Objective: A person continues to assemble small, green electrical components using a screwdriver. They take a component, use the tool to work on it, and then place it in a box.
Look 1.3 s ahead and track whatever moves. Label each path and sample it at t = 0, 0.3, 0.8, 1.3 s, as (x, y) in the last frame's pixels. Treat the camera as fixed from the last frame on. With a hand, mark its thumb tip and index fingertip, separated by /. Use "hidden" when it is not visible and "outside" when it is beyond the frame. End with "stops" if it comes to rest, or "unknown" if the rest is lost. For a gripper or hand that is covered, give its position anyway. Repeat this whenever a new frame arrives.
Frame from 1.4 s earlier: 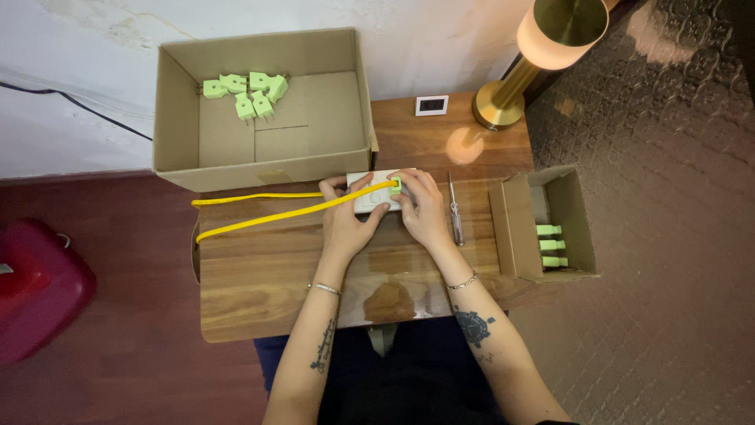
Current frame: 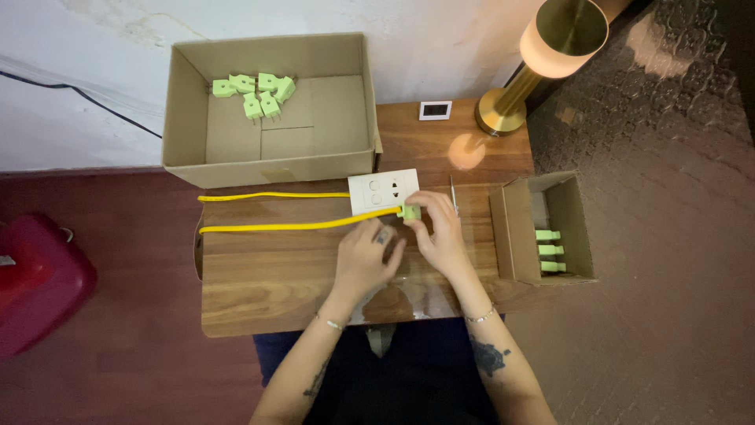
green electrical plug: (410, 211) (405, 235) (406, 236) (415, 231)
yellow cable: (301, 226) (297, 242) stops
left hand: (402, 243)/(393, 239) (411, 260)/(409, 261) (404, 246)/(404, 230) (419, 241)/(407, 228)
right hand: (405, 219)/(405, 203) (405, 244)/(402, 230) (414, 237)/(407, 225) (450, 222)/(458, 213)

